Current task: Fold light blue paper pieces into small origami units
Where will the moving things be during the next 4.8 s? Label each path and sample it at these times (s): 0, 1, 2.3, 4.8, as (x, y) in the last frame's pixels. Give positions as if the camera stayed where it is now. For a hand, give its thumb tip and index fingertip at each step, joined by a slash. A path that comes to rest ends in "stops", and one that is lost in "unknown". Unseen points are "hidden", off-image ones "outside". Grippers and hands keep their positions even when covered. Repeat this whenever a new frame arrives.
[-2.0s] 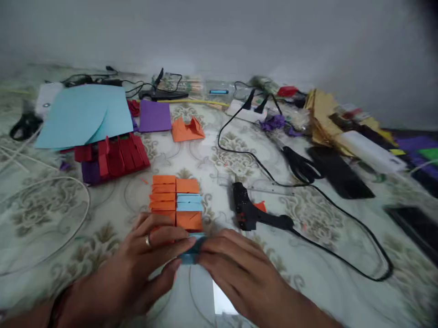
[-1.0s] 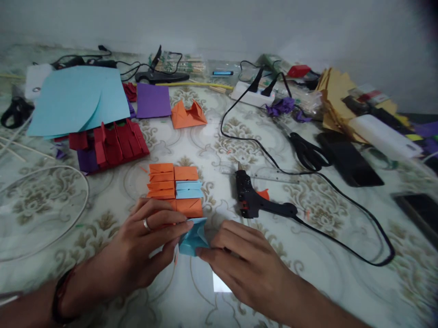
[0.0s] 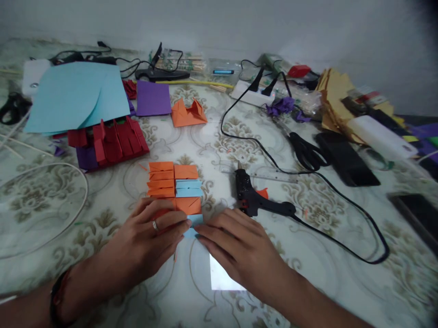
right hand: (201, 237)/(195, 230) (201, 240)/(194, 233) (205, 243)/(188, 235) unknown

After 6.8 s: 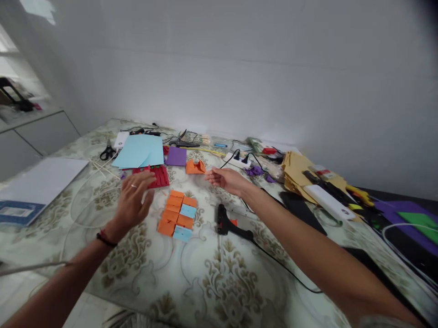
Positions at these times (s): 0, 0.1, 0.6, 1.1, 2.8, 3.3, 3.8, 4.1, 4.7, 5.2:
light blue paper sheet: (135, 152) (135, 152) (135, 152) (135, 152) (127, 120) (135, 164) (145, 218) (152, 256) (167, 274) (168, 273)
left hand: (152, 189)/(159, 180) (141, 172)/(143, 159) (129, 156)/(125, 139) (127, 168)/(131, 151) (99, 119)/(99, 128) unknown

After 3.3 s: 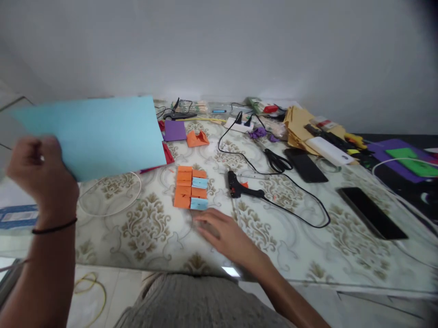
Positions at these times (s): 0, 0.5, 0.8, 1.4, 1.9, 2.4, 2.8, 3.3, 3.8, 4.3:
orange and light blue origami assembly: (192, 188) (192, 188) (192, 188) (192, 188) (192, 188) (192, 188) (198, 174) (197, 165) (196, 142) (198, 118)
light blue paper sheet: (137, 154) (162, 204) (175, 230) (192, 242) (192, 243) (192, 242) (192, 241) (192, 240) (191, 239) (191, 235)
right hand: (201, 227)/(196, 223) (194, 205)/(184, 193) (213, 204)/(198, 211) (220, 228)/(219, 229) (220, 226)/(218, 223) (221, 227)/(218, 222) (222, 227)/(217, 220) (222, 227)/(216, 218) stops

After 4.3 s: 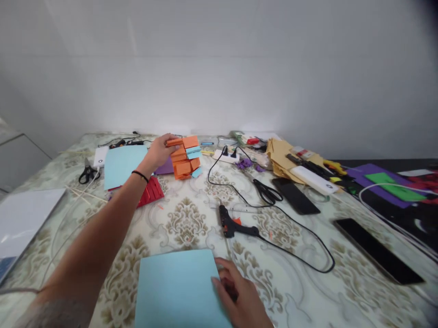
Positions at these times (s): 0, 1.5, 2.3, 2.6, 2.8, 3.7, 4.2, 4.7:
orange and light blue origami assembly: (185, 157) (144, 189) stops
light blue paper sheet: (181, 292) (184, 298) (177, 208) (194, 223) (195, 246) (190, 228) (187, 237) (189, 233)
left hand: (180, 148)/(179, 143) (123, 198)/(119, 203) (158, 211)/(158, 211) (170, 224)/(169, 222) (165, 233)/(170, 213) (175, 258)/(178, 256) (173, 240)/(167, 215) (179, 244)/(173, 252)
right hand: (214, 275)/(210, 263) (214, 276)/(212, 264) (214, 220)/(218, 195) (207, 239)/(198, 225) (201, 248)/(197, 240) (205, 259)/(199, 253) (198, 246)/(203, 259) (200, 238)/(205, 214)

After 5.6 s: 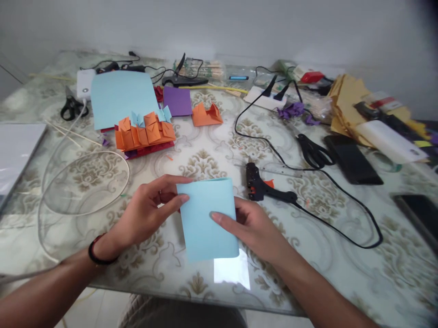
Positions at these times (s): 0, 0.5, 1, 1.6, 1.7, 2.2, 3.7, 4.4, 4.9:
light blue paper sheet: (209, 220) (209, 220) (209, 221) (208, 224) (209, 223) (211, 227) (209, 233) stops
left hand: (186, 197)/(190, 184) (187, 198)/(191, 185) (186, 198)/(190, 186) (185, 200)/(191, 189) (185, 200)/(192, 190) (185, 201)/(191, 191) (186, 200)/(191, 188) (187, 197)/(186, 202) (187, 201)/(181, 215)
right hand: (210, 213)/(205, 209) (210, 213)/(204, 209) (209, 213)/(206, 211) (216, 208)/(208, 204) (216, 207)/(209, 205) (221, 203)/(223, 214) (225, 194)/(231, 209) (227, 196)/(235, 213) (225, 196)/(235, 214)

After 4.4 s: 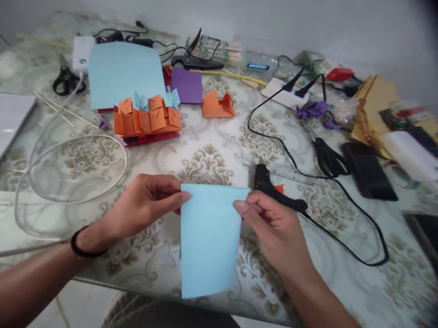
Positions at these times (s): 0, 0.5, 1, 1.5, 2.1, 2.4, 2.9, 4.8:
light blue paper sheet: (211, 239) (211, 242) (212, 245) (212, 245) (209, 242) (209, 241) (213, 232) (215, 196)
left hand: (191, 196)/(188, 201) (190, 200)/(182, 215) (193, 201)/(186, 216) (194, 200)/(186, 217) (193, 198)/(185, 216) (192, 196)/(185, 212) (195, 203)/(187, 216) (193, 202)/(187, 210)
right hand: (236, 199)/(243, 219) (234, 199)/(242, 220) (234, 199)/(252, 223) (234, 198)/(252, 224) (237, 197)/(240, 216) (235, 196)/(234, 213) (233, 196)/(237, 214) (230, 197)/(233, 209)

